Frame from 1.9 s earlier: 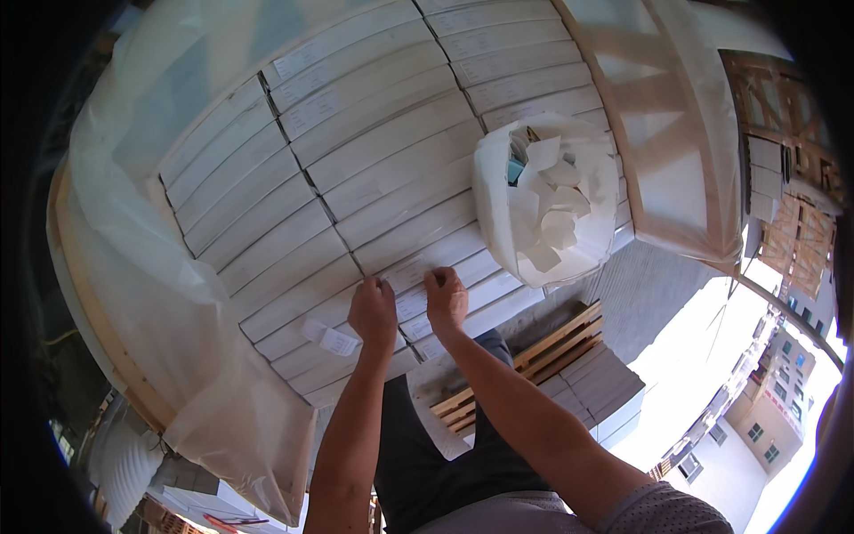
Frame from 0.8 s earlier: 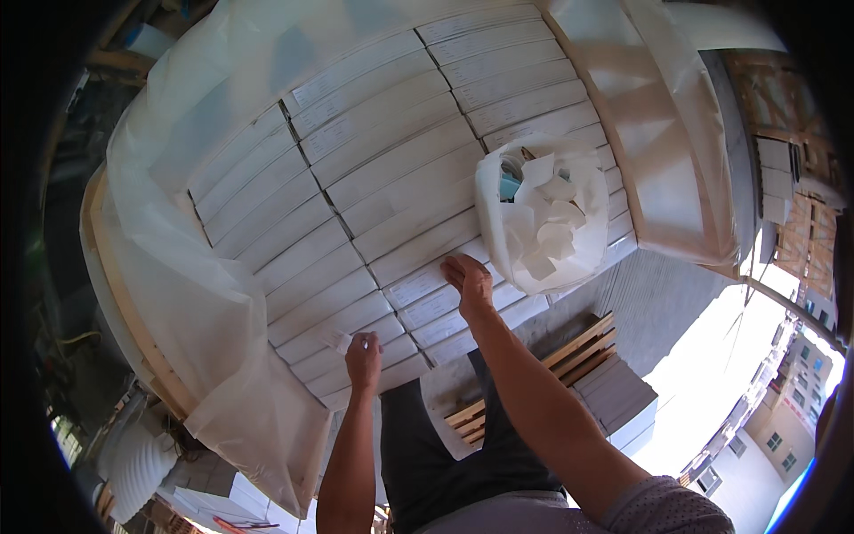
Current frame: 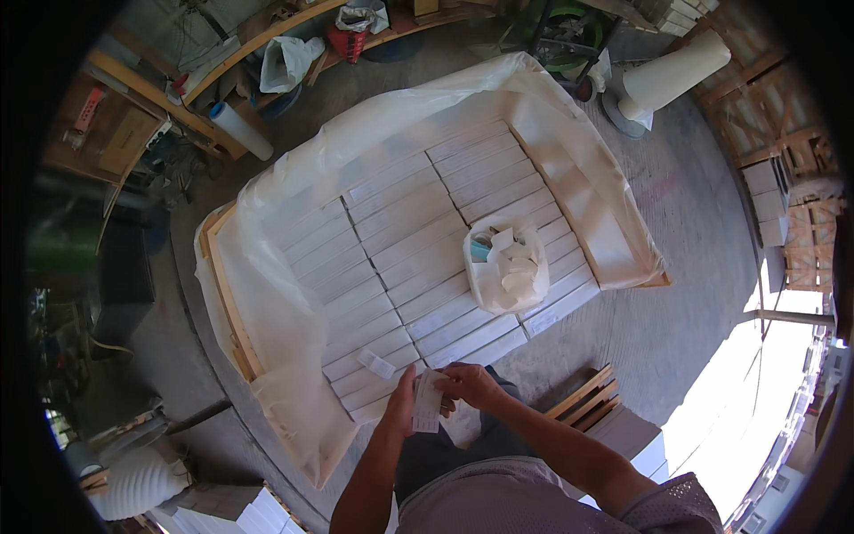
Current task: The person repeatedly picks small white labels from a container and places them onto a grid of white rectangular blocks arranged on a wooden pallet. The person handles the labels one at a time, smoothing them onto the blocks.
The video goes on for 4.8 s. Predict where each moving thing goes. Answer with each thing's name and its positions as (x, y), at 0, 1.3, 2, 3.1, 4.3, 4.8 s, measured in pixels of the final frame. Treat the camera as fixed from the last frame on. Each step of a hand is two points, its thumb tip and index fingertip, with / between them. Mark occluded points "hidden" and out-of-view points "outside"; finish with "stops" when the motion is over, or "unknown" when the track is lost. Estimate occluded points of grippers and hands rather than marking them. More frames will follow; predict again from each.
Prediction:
stack of white labels: (427, 402) (442, 425) (441, 432) (443, 435) (446, 433) (458, 426)
white printed label: hidden (454, 402) (465, 393) (457, 413) (459, 410) (481, 390)
left hand: (410, 367)/(444, 378) (457, 399)/(457, 392) (430, 384)/(454, 383) (453, 398)/(457, 394) (457, 404)/(460, 402) (478, 388)/(479, 381)
right hand: (440, 384)/(439, 381) (475, 393)/(469, 391) (489, 380)/(484, 373) (474, 403)/(467, 397) (477, 408)/(477, 394) (491, 385)/(486, 380)

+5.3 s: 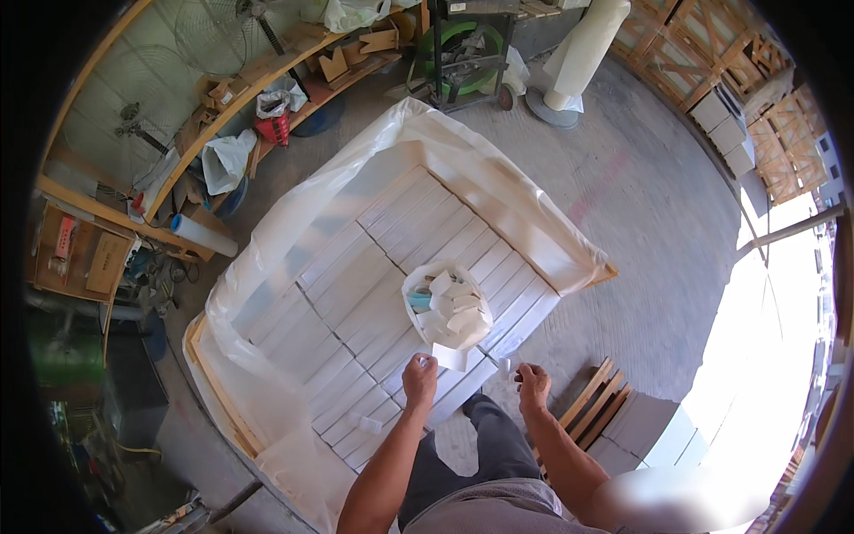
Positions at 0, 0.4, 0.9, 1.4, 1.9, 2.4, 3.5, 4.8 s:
stack of white labels: (423, 362) (420, 389) (418, 417) (382, 380) (376, 384) (370, 388) (396, 443) (406, 472)
white printed label: (507, 366) (492, 393) (430, 398) (394, 368) (390, 364) (384, 366) (379, 361) (379, 361)
white label backing paper: (450, 356) (430, 321) (431, 320) hidden hidden hidden hidden hidden
left hand: (434, 359)/(431, 360) (437, 326)/(429, 331) (426, 410)/(428, 417) (387, 375)/(388, 380) (384, 370)/(380, 373) (373, 382)/(371, 391) (380, 416)/(407, 419) (403, 440)/(410, 431)
right hand: (523, 365)/(518, 368) (502, 385)/(502, 388) (444, 389)/(449, 389) (409, 362)/(413, 364) (406, 360)/(412, 361) (398, 359)/(401, 361) (399, 431)/(403, 424) (420, 433)/(412, 433)

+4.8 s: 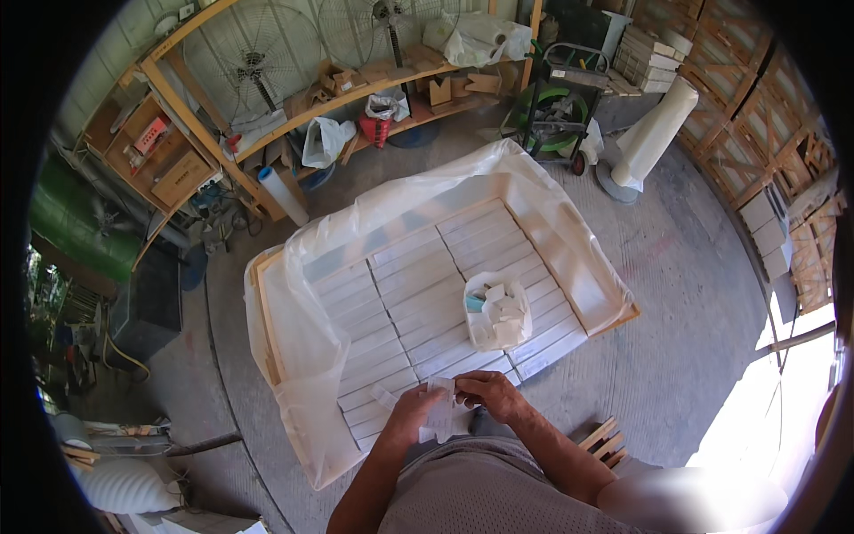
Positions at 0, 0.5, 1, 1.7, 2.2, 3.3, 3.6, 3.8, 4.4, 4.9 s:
white printed label: (442, 399) (438, 411) (439, 407) (444, 406) (441, 400) (570, 346) (538, 358) (501, 358) (429, 339) (418, 332)
left hand: (441, 391)/(446, 389) (440, 399)/(446, 398) (440, 398)/(445, 397) (444, 402)/(447, 403) (442, 398)/(443, 401) (477, 335)/(474, 338) (484, 324)/(474, 326) (487, 354)/(476, 367) (422, 356)/(424, 364) (412, 344)/(410, 350)
right hand: (463, 381)/(453, 384) (453, 392)/(449, 395) (454, 392)/(452, 395) (456, 399)/(454, 395) (451, 395)/(455, 388) (568, 359)/(562, 363) (544, 372)/(540, 377) (505, 376)/(507, 378) (447, 346)/(447, 352) (435, 338)/(439, 342)

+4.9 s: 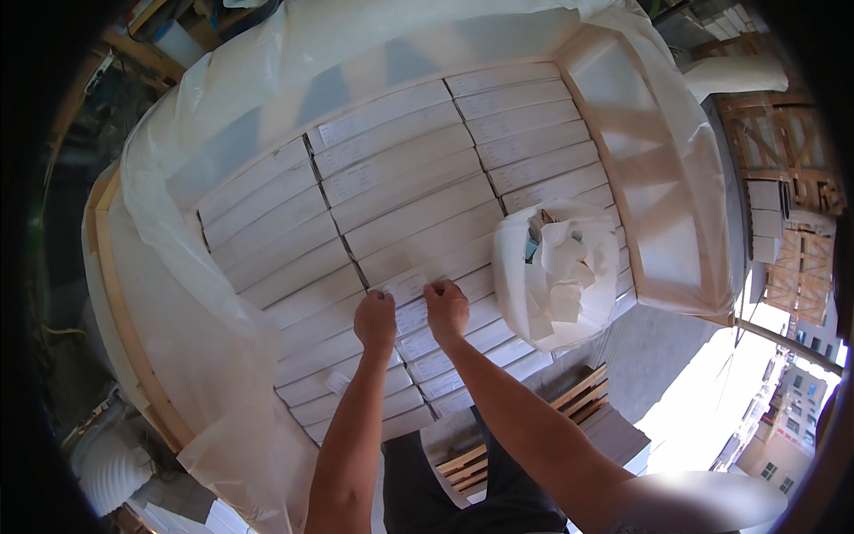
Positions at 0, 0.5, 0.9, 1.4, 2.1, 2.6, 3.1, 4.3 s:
stack of white labels: hidden hidden hidden hidden (438, 485) (477, 519) (488, 525) outside
white printed label: (404, 287) (403, 288) (401, 291) (401, 289) (423, 347) stops
left hand: (389, 294)/(384, 299) (388, 296)/(375, 307) (373, 293)/(369, 314) (384, 320)/(370, 325) (428, 437)/(468, 450) (466, 477)/(505, 480) (477, 484)/(518, 488) (461, 495)/(510, 490)
right hand: (429, 285)/(434, 288) (426, 287)/(434, 289) (438, 283)/(446, 285) (433, 281)/(437, 279) (453, 464)/(456, 455) (505, 521)/(503, 497) (525, 524)/(523, 498) outside

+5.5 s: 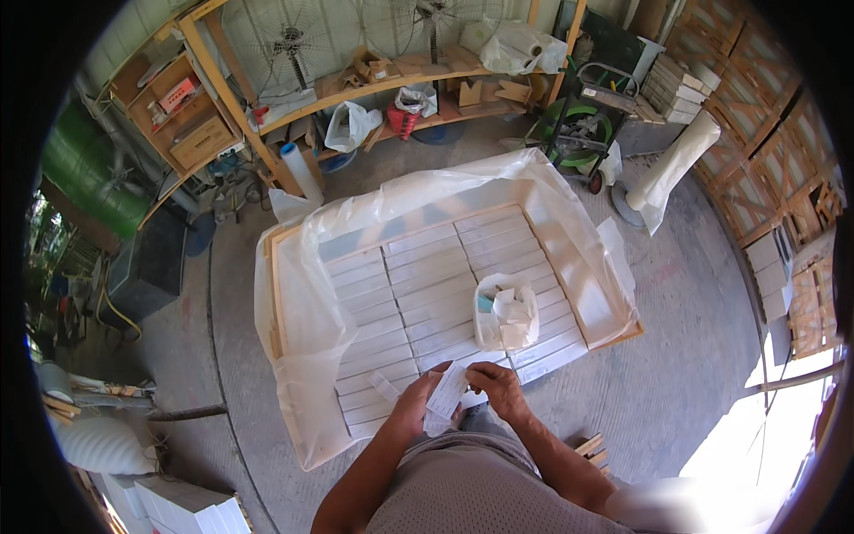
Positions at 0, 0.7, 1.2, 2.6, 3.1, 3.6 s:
left hand: (439, 371)/(459, 370) (450, 378)/(455, 379) (449, 384)/(449, 381) (446, 383)/(447, 382) (450, 385)/(449, 385) (453, 384)/(449, 383)
right hand: (472, 373)/(468, 374) (471, 374)/(462, 377) (461, 383)/(460, 385) stops

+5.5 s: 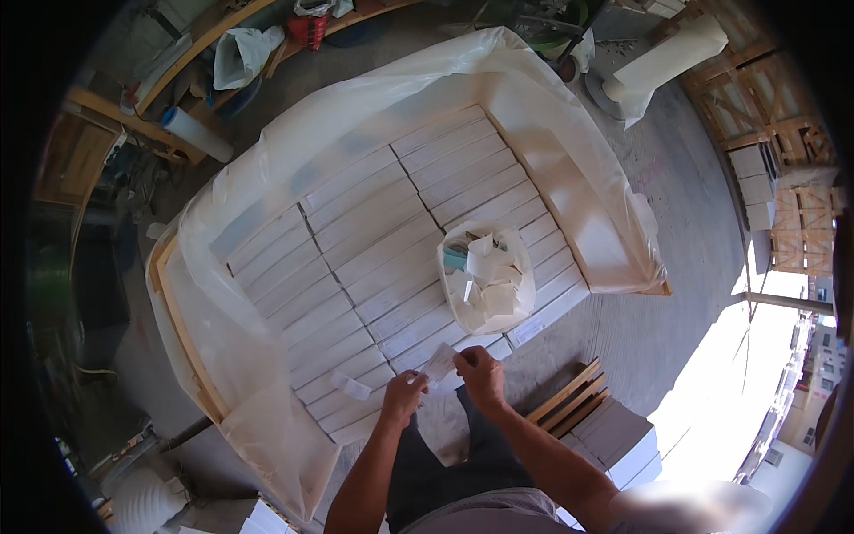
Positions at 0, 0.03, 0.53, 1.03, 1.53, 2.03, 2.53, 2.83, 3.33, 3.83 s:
stack of white labels: hidden hidden hidden hidden hidden (355, 314) (399, 417) (414, 442) (429, 464) (436, 481)
white printed label: (438, 364) (435, 361) (380, 298) (377, 288) (374, 290) (368, 287) (366, 275) stops
left hand: (425, 376)/(426, 382) (420, 373)/(422, 379) (365, 304)/(365, 310) (363, 291)/(358, 296) (363, 298)/(347, 306) (362, 311)/(354, 317) (384, 382)/(417, 394) (395, 408)/(435, 422) (409, 432)/(449, 436) (434, 461)/(452, 453)
right hand: (458, 356)/(461, 358) (453, 354)/(456, 356) (396, 290)/(401, 292) (391, 283)/(396, 285) (393, 280)/(399, 279) (393, 289)/(397, 284) (403, 405)/(410, 396) (426, 422)/(431, 422) (449, 444)/(448, 432) (461, 456)/(455, 442)

